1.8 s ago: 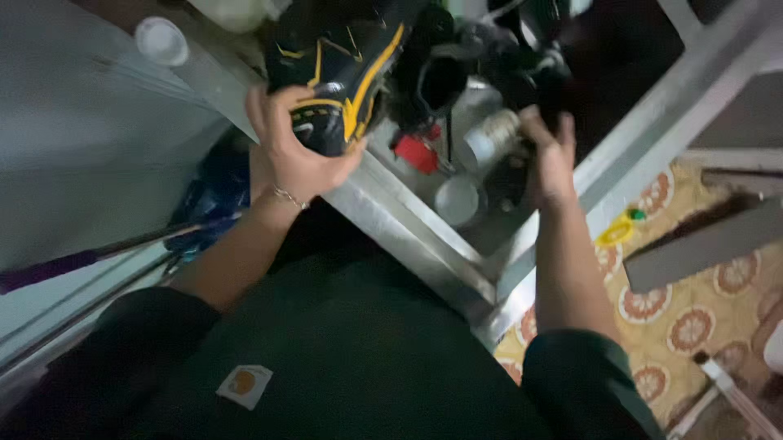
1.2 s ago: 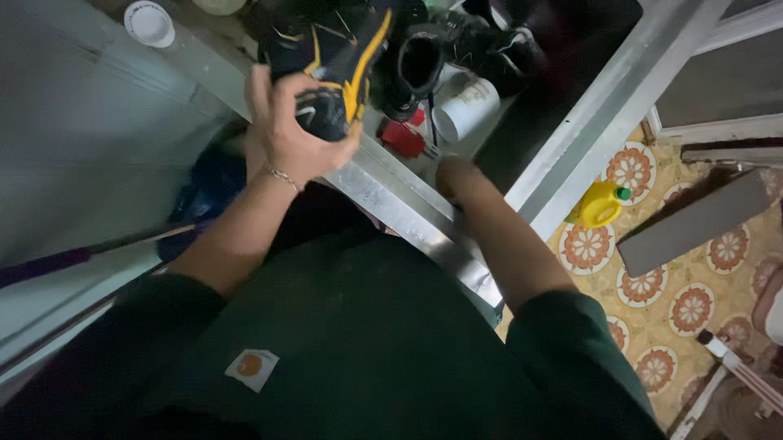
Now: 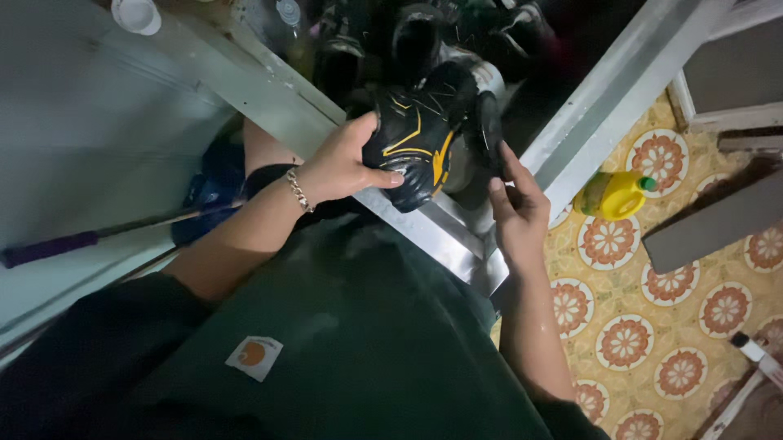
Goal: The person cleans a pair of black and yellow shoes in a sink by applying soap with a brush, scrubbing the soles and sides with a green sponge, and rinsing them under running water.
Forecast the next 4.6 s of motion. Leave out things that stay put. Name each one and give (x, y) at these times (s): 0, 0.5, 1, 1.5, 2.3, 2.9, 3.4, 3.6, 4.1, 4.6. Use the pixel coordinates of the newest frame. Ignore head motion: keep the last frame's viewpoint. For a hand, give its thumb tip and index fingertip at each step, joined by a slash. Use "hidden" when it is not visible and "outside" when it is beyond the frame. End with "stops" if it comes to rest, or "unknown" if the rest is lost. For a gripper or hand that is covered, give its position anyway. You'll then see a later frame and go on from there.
black and yellow shoe: (418, 134) (453, 146) (450, 158) (457, 163) (464, 152) (458, 150) (445, 153) (454, 149) (437, 148) (447, 150)
black scrub brush: (491, 137) (442, 160) (486, 150) (472, 152) (446, 172) (432, 170) (491, 154) (434, 178) (485, 157) (451, 179)
left hand: (401, 177)/(396, 134) (427, 177)/(431, 138) (438, 194)/(436, 159) (439, 198)/(433, 161) (452, 206)/(430, 126) (435, 207)/(429, 146) (445, 203)/(414, 143) (442, 212)/(414, 137) (431, 201)/(407, 150) (424, 206)/(406, 157)
right hand: (498, 179)/(507, 146) (444, 186)/(450, 163) (486, 178)/(495, 162) (473, 177)/(483, 160) (453, 197)/(461, 182) (441, 199)/(443, 182) (500, 181)/(501, 166) (443, 208)/(450, 195) (489, 179)/(487, 181) (461, 210)/(464, 195)

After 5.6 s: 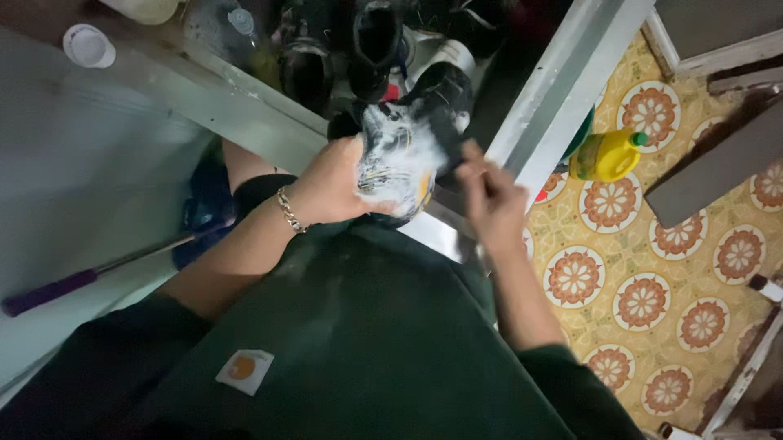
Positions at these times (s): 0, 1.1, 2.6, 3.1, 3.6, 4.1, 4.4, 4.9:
black and yellow shoe: (406, 147) (375, 159) (373, 157) (350, 159) (343, 162) (355, 158) (354, 157) (341, 161)
black scrub brush: (450, 142) (418, 148) (408, 128) (448, 98) (403, 128) (450, 101) (447, 109) (394, 157)
left hand: (407, 193)/(372, 161) (338, 234)/(335, 220) (331, 222)/(341, 218) (308, 227)/(281, 209) (303, 226)/(263, 212) (322, 225)/(276, 206) (326, 230)/(297, 210) (310, 229)/(269, 204)
right hand: (460, 166)/(460, 168) (422, 176)/(426, 164) (423, 155)/(421, 141) (460, 125)/(461, 111) (418, 160)/(420, 142) (463, 128)/(465, 111) (461, 136)/(463, 119) (406, 183)/(409, 167)

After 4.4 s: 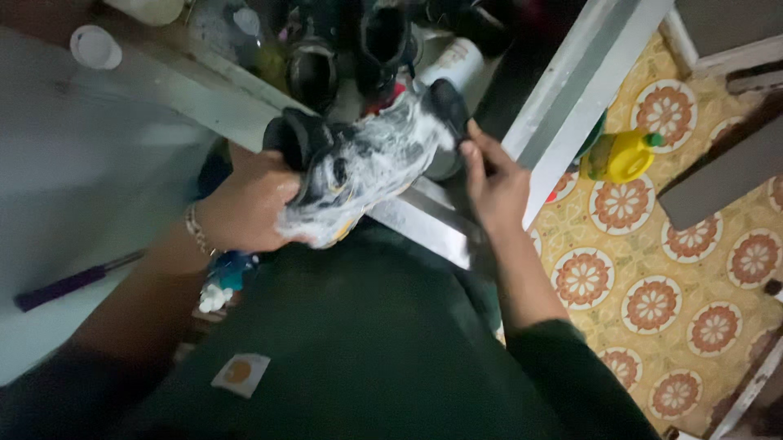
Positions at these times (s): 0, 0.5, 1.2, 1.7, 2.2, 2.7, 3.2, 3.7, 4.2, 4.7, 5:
black and yellow shoe: (357, 164) (345, 168) (335, 166) (336, 162) (331, 150) (334, 141) (342, 153) (402, 131) (399, 138) (407, 137) (405, 138)
black scrub brush: (453, 115) (398, 164) (390, 168) (410, 140) (434, 144) (431, 145) (470, 104) (390, 148) (433, 123) (373, 152) (402, 138)
left hand: (328, 237)/(300, 217) (313, 236)/(272, 211) (306, 230)/(292, 198) (313, 232)/(302, 189) (269, 218)/(275, 194) (325, 159)/(286, 132) (335, 93)/(334, 117) (326, 83)/(394, 91) (347, 81)/(409, 94) (324, 76)/(388, 103) (336, 87)/(400, 94)
right hand: (467, 143)/(469, 125) (410, 191)/(413, 175) (407, 194)/(410, 174) (429, 168)/(428, 147) (460, 145)/(462, 156) (452, 146)/(453, 147) (487, 149)/(493, 103) (411, 182)/(410, 154) (447, 150)/(449, 133) (394, 182)/(398, 162) (420, 164)/(420, 143)

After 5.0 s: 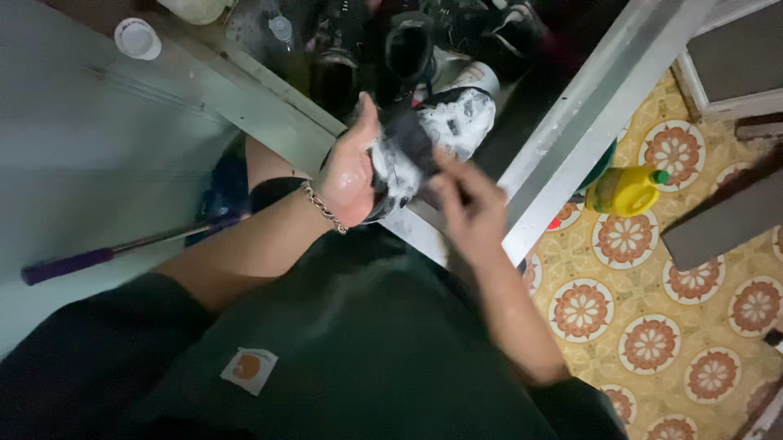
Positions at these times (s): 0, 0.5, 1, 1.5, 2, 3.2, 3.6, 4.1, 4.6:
black and yellow shoe: (422, 147) (426, 151) (418, 151) (389, 140) (390, 159) (393, 160) (393, 164) (396, 156) (400, 167)
black scrub brush: (418, 147) (434, 150) (474, 121) (468, 142) (485, 144) (492, 130) (475, 126) (403, 162) (446, 120)
left hand: (363, 93)/(421, 105) (369, 99)/(422, 111) (354, 86)/(427, 115) (435, 185)/(415, 181) (432, 239)/(416, 229) (440, 236)/(446, 233) (440, 239)/(444, 225) (440, 248)/(444, 241) (441, 259)/(443, 234)
right hand: (433, 173)/(435, 153) (450, 181)/(455, 161) (484, 156)/(499, 131) (475, 174)/(483, 154) (487, 178)/(494, 171) (497, 156)/(505, 145) (485, 154)/(490, 137) (423, 182)/(431, 171) (458, 145)/(469, 132)

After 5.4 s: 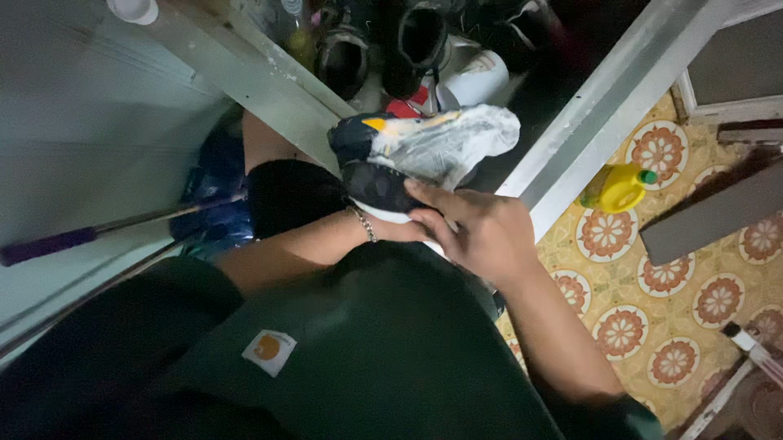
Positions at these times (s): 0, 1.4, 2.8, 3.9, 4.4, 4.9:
black and yellow shoe: (418, 152) (418, 153) (421, 145) (385, 166) (395, 164) (416, 168)
black scrub brush: (387, 191) (414, 155) (483, 138) (529, 138) (482, 166) (523, 149)
left hand: (451, 239)/(460, 222) (465, 243)/(449, 218) (468, 245)/(448, 199) (402, 269)/(383, 185) (400, 262)/(399, 168) (391, 206)/(414, 156)
right hand: (412, 209)/(412, 186) (438, 181)/(451, 171) (488, 170)/(501, 150) (546, 164)/(547, 141) (498, 198)/(507, 180) (533, 185)/(544, 169)

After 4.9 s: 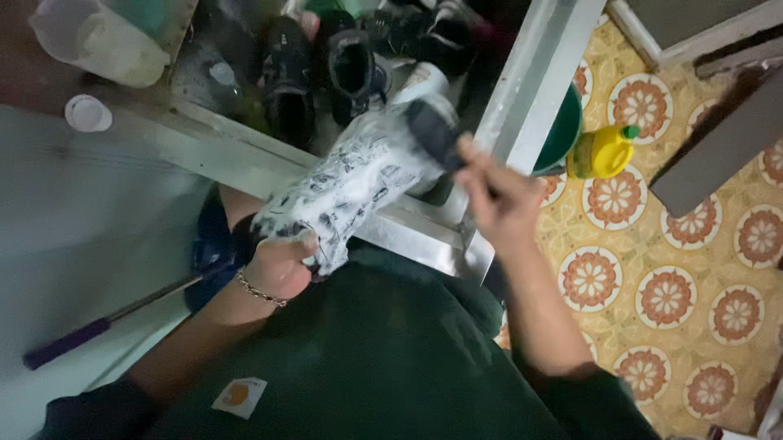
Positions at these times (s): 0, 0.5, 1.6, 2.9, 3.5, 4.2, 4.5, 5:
black and yellow shoe: (349, 183) (369, 156) (344, 136) (333, 146) (335, 141) (332, 142) (333, 140) (340, 146)
black scrub brush: (439, 139) (458, 112) (369, 146) (414, 151) (395, 186) (415, 178) (421, 145) (425, 133)
left hand: (324, 223)/(352, 174) (282, 162)/(354, 136) (245, 88)/(342, 92) (258, 151)/(304, 129) (268, 147)/(297, 139) (265, 149)/(307, 130) (359, 169)/(360, 174) (370, 214)/(349, 187)
right hand: (460, 169)/(464, 152) (482, 144)/(481, 126) (394, 175)/(391, 153) (425, 180)/(423, 158) (412, 210)/(409, 204) (431, 206)/(432, 192) (447, 158)/(455, 166) (452, 148)/(448, 142)

